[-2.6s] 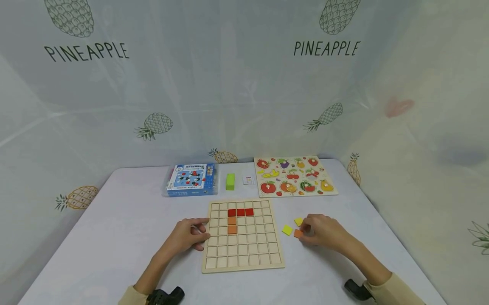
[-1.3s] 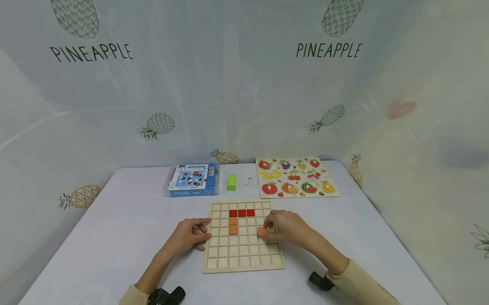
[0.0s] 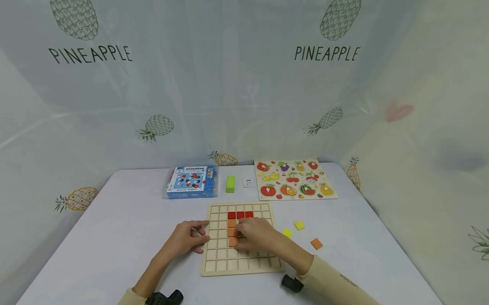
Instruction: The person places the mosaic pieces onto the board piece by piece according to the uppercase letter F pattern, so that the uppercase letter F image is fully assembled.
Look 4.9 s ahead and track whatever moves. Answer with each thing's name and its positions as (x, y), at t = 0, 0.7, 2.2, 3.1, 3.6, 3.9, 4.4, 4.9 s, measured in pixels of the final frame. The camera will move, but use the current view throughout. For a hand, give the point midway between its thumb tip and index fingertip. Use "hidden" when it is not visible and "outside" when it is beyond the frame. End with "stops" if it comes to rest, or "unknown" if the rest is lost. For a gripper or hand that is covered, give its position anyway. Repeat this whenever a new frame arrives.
orange square tile: (316, 244) (316, 244) (318, 244) (315, 241) (293, 242) (275, 246) (252, 249) (237, 251)
right hand: (235, 246) (235, 246) (318, 252) (317, 247) (295, 248) (275, 252) (251, 255) (234, 256)

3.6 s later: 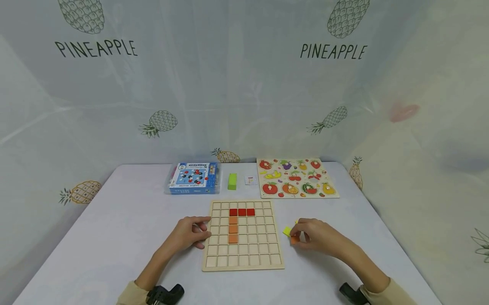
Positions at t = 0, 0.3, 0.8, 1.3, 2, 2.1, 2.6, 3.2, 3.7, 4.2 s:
orange square tile: (294, 241) (276, 244) (253, 246) (238, 248) (233, 249) stops
right hand: (296, 246) (276, 250) (252, 252) (236, 253) (230, 253) (230, 253) (248, 243) (286, 234) (292, 235) (292, 236)

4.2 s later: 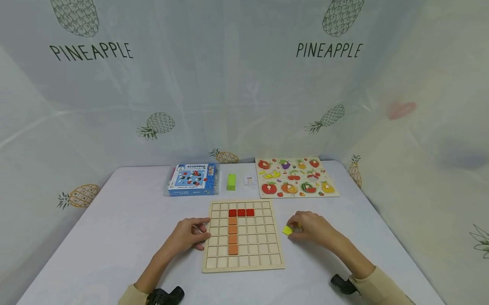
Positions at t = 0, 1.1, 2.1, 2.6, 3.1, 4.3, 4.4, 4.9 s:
yellow square tile: (287, 230) (282, 224) (251, 226) (243, 228) stops
right hand: (292, 235) (288, 229) (254, 231) (245, 232) (245, 232) (259, 230) (264, 229) (288, 225)

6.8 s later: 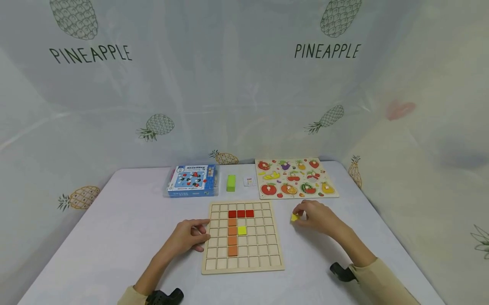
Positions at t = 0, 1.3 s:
yellow square tile: (294, 218) (252, 229)
right hand: (299, 223) (253, 234)

